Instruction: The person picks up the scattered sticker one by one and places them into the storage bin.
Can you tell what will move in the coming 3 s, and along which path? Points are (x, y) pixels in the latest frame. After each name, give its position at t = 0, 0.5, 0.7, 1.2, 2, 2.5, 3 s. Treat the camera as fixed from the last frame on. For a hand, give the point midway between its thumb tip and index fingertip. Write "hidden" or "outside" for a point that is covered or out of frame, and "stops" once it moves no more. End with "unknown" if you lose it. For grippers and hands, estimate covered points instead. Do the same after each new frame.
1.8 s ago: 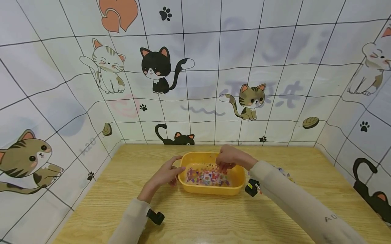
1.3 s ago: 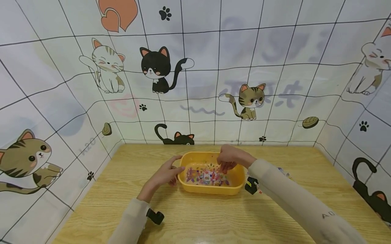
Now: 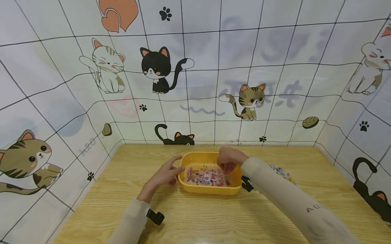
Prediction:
right hand: (223, 167) (225, 169) (225, 169) (221, 164) (260, 155) (286, 170) (287, 176)

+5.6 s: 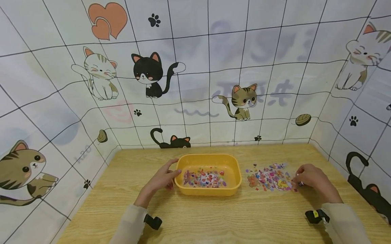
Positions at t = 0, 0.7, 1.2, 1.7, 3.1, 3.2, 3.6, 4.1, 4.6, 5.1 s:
clear sticker sheet with yellow and purple cartoon figures: (279, 177) (284, 175) (284, 174) (283, 171) (282, 156) (280, 155) (280, 154) (278, 152) (274, 149) (268, 149)
right hand: (300, 179) (303, 178) (303, 173) (305, 172) (304, 157) (303, 157) (303, 156) (301, 152) (295, 150) (288, 149)

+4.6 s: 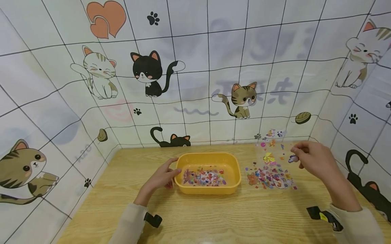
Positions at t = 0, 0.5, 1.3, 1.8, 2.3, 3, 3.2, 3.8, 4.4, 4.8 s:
clear sticker sheet with yellow and purple cartoon figures: (273, 148) (267, 147) (252, 149) (235, 150) (226, 153) (212, 159) (212, 161) (208, 167) (206, 170) (205, 172)
right hand: (294, 148) (287, 147) (271, 149) (253, 150) (243, 150) (229, 155) (227, 157) (219, 163) (216, 168) (218, 171)

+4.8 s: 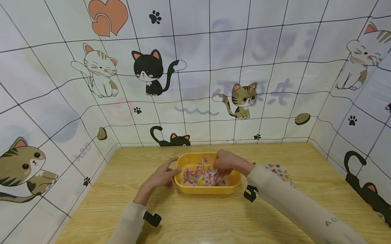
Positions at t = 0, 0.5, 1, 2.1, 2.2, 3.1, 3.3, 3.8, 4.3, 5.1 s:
right hand: (218, 171) (219, 172) (220, 171) (220, 171) (220, 171) (220, 170) (220, 171) (221, 169) (225, 167) (279, 173)

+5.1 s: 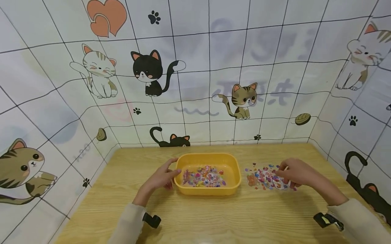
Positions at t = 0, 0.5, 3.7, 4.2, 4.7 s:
clear sheet of colorful number stickers: (271, 177) (272, 177) hidden hidden (283, 173)

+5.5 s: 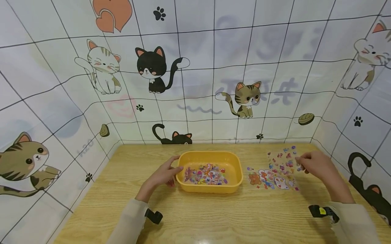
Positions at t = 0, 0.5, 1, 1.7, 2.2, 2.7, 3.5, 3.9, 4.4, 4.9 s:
clear sheet of colorful number stickers: (283, 161) (280, 157) (278, 154) (271, 152) (268, 153) (261, 147) (244, 145) (243, 147) (237, 153) (229, 157)
right hand: (301, 162) (298, 157) (296, 153) (288, 151) (284, 151) (277, 145) (257, 142) (255, 143) (247, 148) (239, 153)

